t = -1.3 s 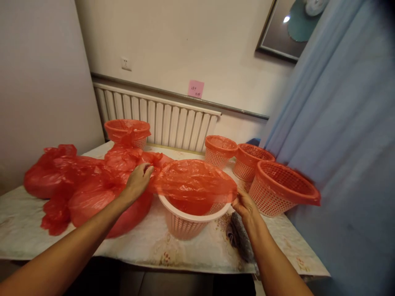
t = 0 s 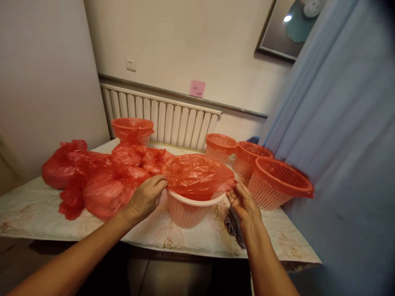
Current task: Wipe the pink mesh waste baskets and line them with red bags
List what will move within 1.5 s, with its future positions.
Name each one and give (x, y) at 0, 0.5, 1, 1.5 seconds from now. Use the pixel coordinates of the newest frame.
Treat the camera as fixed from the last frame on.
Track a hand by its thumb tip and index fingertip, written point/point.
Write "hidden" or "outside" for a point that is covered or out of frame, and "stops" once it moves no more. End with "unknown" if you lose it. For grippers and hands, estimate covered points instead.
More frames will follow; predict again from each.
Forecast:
left hand: (160, 186)/(169, 187) (160, 196)/(167, 198) (162, 203)/(167, 208) (158, 193)/(162, 193)
right hand: (236, 185)/(237, 181) (232, 196)/(237, 193) (227, 207)/(230, 204) (235, 199)/(236, 194)

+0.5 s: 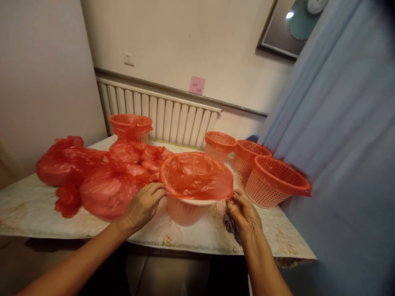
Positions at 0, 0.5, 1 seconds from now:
left hand: (160, 195)/(167, 196) (161, 201)/(166, 206) (157, 191)/(161, 192)
right hand: (232, 195)/(237, 191) (226, 205)/(229, 202) (234, 198)/(235, 193)

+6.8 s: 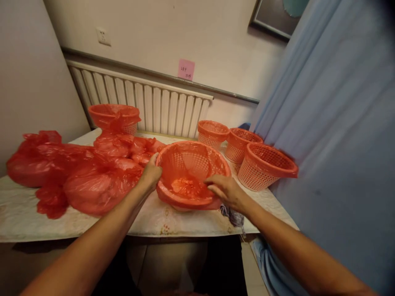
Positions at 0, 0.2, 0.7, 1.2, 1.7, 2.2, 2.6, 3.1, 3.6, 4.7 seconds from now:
empty red plastic bag: (191, 175) (191, 171) (193, 168) (193, 166) (193, 167) (190, 167) stops
left hand: (164, 171)/(165, 153) (165, 163)/(166, 154) (189, 190)/(189, 190) (187, 193)/(190, 189) (186, 193)/(187, 192) (186, 195)/(188, 189) (190, 196)/(186, 192) (189, 198)/(186, 194) stops
right hand: (207, 187)/(202, 185) (199, 199)/(199, 194) (190, 192)/(194, 190) (194, 194)/(200, 194) (192, 195)/(198, 195) (191, 194)/(197, 194) (188, 193)/(194, 195) (188, 196)/(194, 198) stops

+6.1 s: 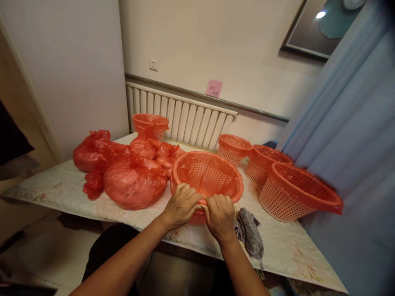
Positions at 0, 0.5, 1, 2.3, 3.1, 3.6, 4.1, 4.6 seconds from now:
pink mesh waste basket: (206, 186) (206, 186) (205, 186) (208, 185) (209, 188) (210, 188) (234, 171) (243, 170)
empty red plastic bag: (207, 175) (207, 175) (207, 175) (210, 174) (212, 179) (213, 179) (239, 162) (247, 162)
left hand: (203, 205)/(202, 200) (202, 205)/(201, 201) (203, 205)/(199, 201) (200, 195)/(196, 198) (202, 200)/(205, 197) (187, 188)/(190, 178) (182, 212)/(183, 209) (180, 213)/(182, 210)
right hand: (201, 203)/(207, 206) (201, 203)/(206, 206) (203, 202)/(207, 204) (209, 201)/(213, 201) (225, 201)/(228, 204) (225, 201)/(227, 205) (245, 176)/(245, 179) (252, 174)/(252, 176)

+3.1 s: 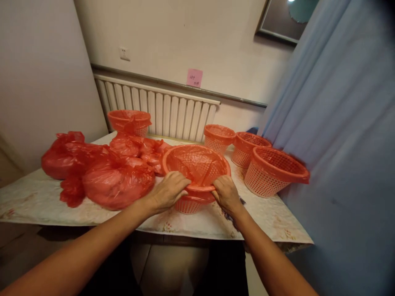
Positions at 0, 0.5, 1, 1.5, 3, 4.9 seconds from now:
pink mesh waste basket: (194, 178) (195, 178) (219, 161) (227, 159) stops
empty red plastic bag: (196, 169) (197, 170) (222, 152) (230, 152) stops
grey cleaning cloth: (232, 210) (232, 210) (232, 210) (232, 210) (223, 205) hidden
left hand: (187, 190)/(190, 186) (171, 181)/(173, 171) (172, 205)/(173, 203) (171, 207)/(173, 203) (170, 210)/(172, 208) unknown
right hand: (209, 187)/(212, 190) (210, 188)/(211, 191) (228, 163)/(228, 166) (235, 160)/(235, 163) (231, 209)/(227, 196) (128, 122)/(131, 122)

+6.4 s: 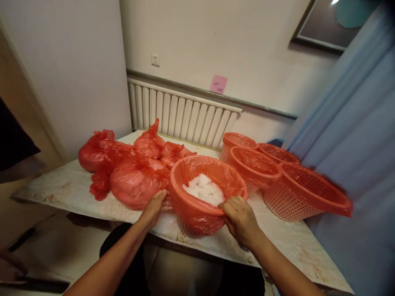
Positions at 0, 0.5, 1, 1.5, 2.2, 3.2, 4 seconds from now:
pink mesh waste basket: (205, 198) (208, 205) (209, 207) (209, 218) stops
red bag with white tissues: (207, 191) (209, 199) (208, 199) (211, 194) (211, 196) (206, 190) (197, 186)
left hand: (169, 191)/(171, 197) (169, 194)/(175, 192) (172, 210)/(179, 201) (174, 203)/(177, 195) (197, 219)/(204, 212) (166, 178)/(166, 179) (172, 165)/(169, 155)
right hand: (223, 212)/(220, 213) (250, 222)/(255, 203) (241, 218)/(241, 215) (252, 211)/(256, 213) unknown

